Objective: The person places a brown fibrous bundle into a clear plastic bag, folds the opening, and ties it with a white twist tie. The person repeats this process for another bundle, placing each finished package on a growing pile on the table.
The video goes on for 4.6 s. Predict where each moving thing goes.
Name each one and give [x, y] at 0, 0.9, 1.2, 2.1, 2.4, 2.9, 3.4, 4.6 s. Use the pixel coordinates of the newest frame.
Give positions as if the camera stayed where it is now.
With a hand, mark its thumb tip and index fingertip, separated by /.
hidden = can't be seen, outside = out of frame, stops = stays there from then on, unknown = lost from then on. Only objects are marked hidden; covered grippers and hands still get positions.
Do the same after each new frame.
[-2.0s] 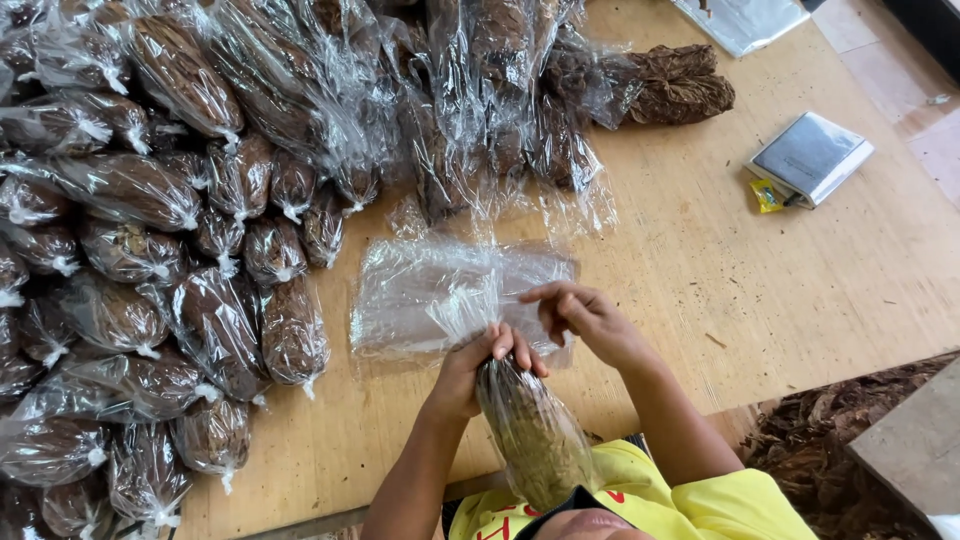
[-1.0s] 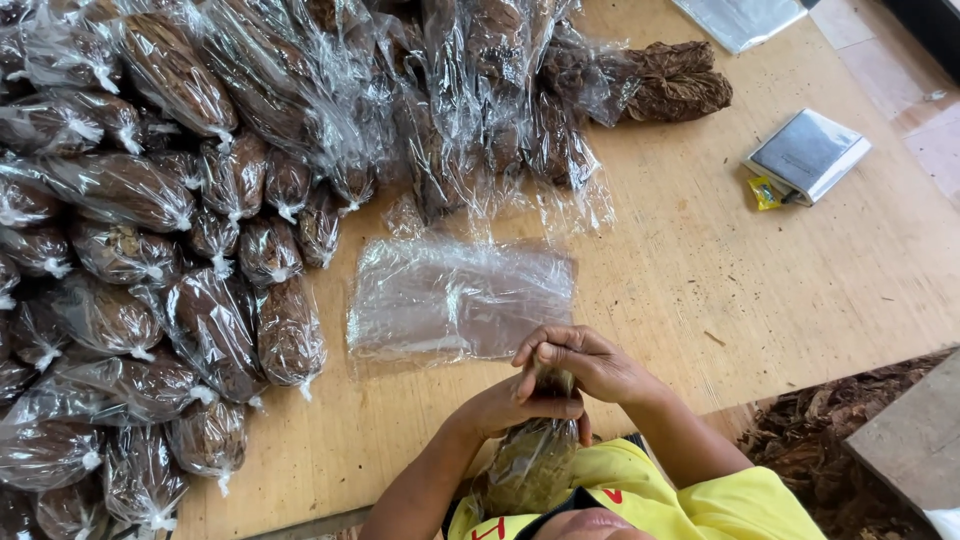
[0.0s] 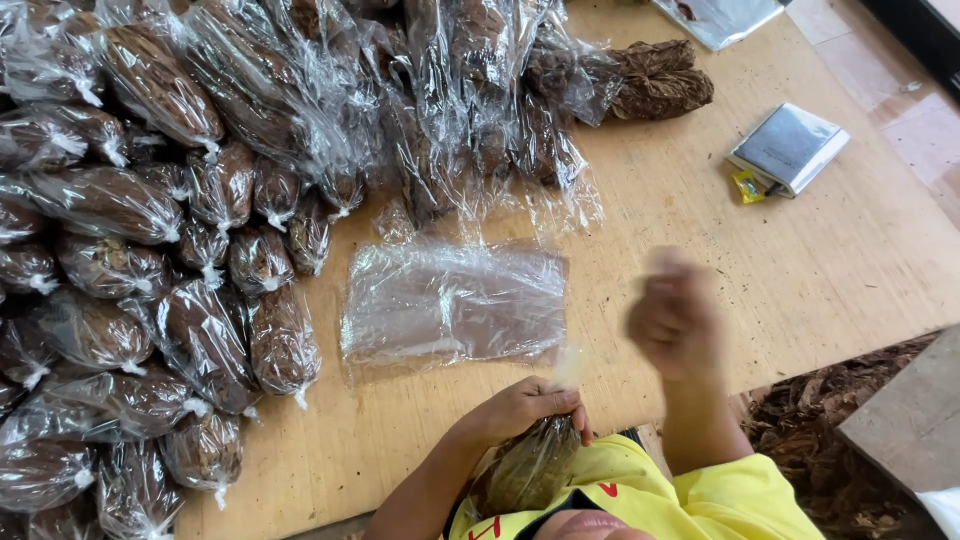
brown leaf bundle in clear plastic bag: [531, 462] [527, 485] [515, 500] [473, 496] [459, 502] [399, 444] [393, 431] [455, 351]
left hand: [582, 397]/[583, 433] [550, 354]/[560, 382] [534, 345]/[534, 385] [553, 449]/[554, 463] [547, 480]/[536, 467] [505, 429]/[507, 433] [514, 411]/[511, 399] [495, 411]/[481, 391]
right hand: [690, 269]/[663, 273] [480, 471]/[425, 355] [466, 518]/[410, 460] [556, 440]/[506, 397] [557, 439]/[543, 434] [544, 431]/[564, 426] [554, 408]/[531, 394] [527, 395]/[519, 387]

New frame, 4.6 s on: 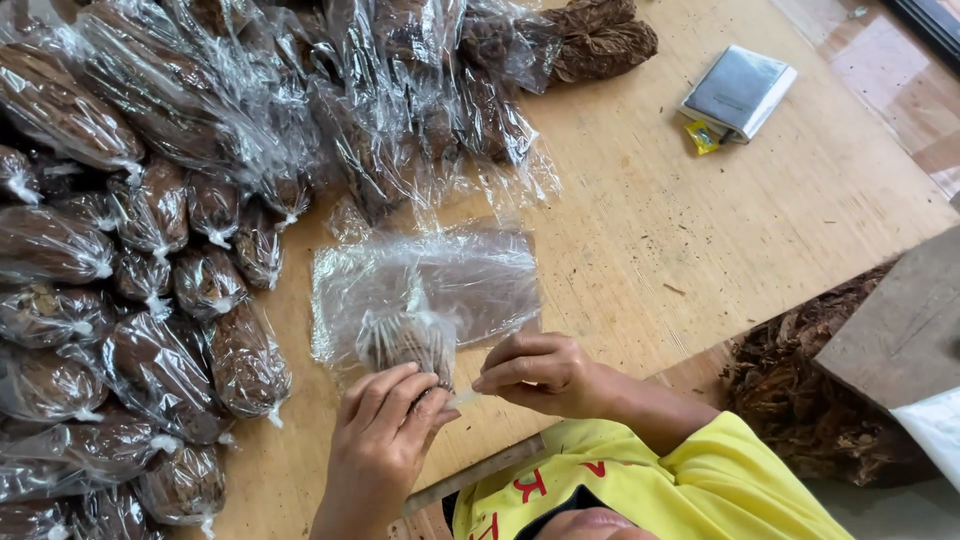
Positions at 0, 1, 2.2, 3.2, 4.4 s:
brown leaf bundle in clear plastic bag: [408, 357] [484, 474] [463, 486] [420, 356] [484, 273]
left hand: [459, 410]/[441, 393] [508, 404]/[520, 407] [506, 421]/[504, 458] [466, 468]/[447, 406] [455, 362]/[455, 353]
right hand: [487, 390]/[477, 384] [499, 395]/[491, 389] [509, 417]/[492, 407] [486, 424]/[481, 403] [483, 365]/[496, 375]

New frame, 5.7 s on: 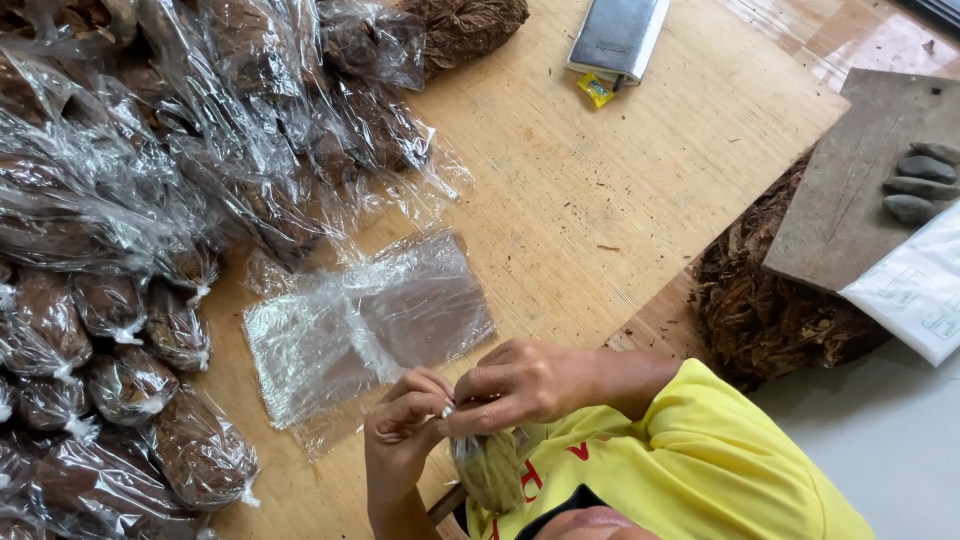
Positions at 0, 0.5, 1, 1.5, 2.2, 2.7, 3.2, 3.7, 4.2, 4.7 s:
brown leaf bundle in clear plastic bag: [486, 462] [483, 462] [472, 434] [487, 433] [480, 439] [473, 435] [484, 436] [479, 431] [460, 420] [453, 416]
left hand: [450, 420]/[450, 417] [455, 414]/[457, 408] [420, 381]/[416, 374] [433, 374]/[430, 373] [415, 360]/[416, 353] [418, 362]/[414, 362] [435, 371]/[429, 364] [427, 370]/[418, 367] [412, 352]/[402, 352] [399, 350]/[397, 344]
right hand: [461, 427]/[443, 430] [446, 414]/[429, 408] [434, 375]/[422, 364] [442, 371]/[437, 362] [429, 361]/[430, 351] [430, 352]/[421, 345] [438, 361]/[437, 357] [436, 365]/[417, 351] [413, 349]/[403, 333] [408, 340]/[410, 338]

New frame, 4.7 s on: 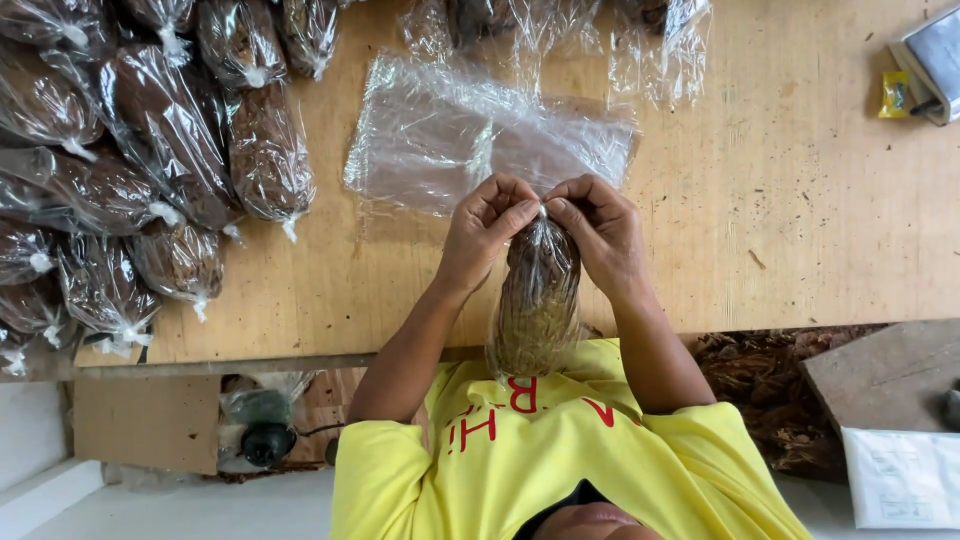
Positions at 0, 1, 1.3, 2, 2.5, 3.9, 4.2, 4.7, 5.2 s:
brown leaf bundle in clear plastic bag: [537, 297] [521, 273] [527, 269] [531, 263] [504, 180] [556, 169] [556, 178] [504, 169] [544, 161]
left hand: [535, 204]/[535, 196] [498, 181]/[485, 141] [484, 179]/[482, 165] [493, 182]/[488, 164] [383, 152]/[382, 146] [496, 175]/[460, 131] [509, 183]/[471, 140] [473, 171]/[395, 133] [475, 178]/[427, 111]
right hand: [548, 201]/[547, 200] [492, 279]/[516, 177] [509, 272]/[527, 173] [512, 264]/[531, 181] [571, 228]/[609, 141] [619, 190]/[659, 143] [613, 184]/[644, 153] [615, 208]/[640, 124] [619, 200]/[660, 131]

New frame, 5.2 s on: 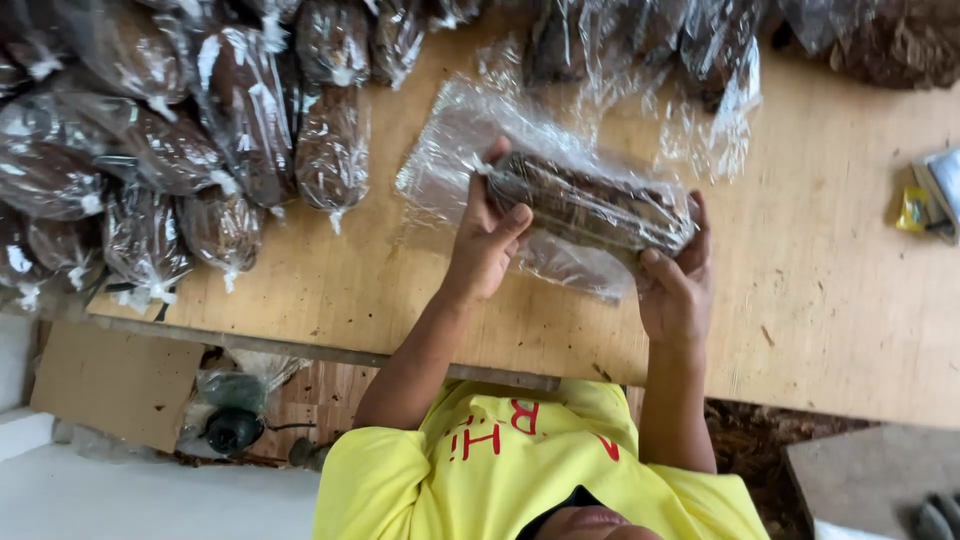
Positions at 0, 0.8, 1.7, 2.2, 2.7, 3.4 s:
brown leaf bundle in clear plastic bag: [590, 207] [610, 271] [334, 21] [204, 47] hidden hidden
left hand: [530, 210]/[495, 141] [549, 276]/[553, 231] [346, 169]/[324, 147] [269, 155]/[237, 149] unknown
right hand: [649, 256]/[697, 201] [726, 258]/[714, 258] [659, 257]/[669, 236] [655, 259]/[662, 237] [661, 260]/[669, 240] [658, 254]/[671, 230]

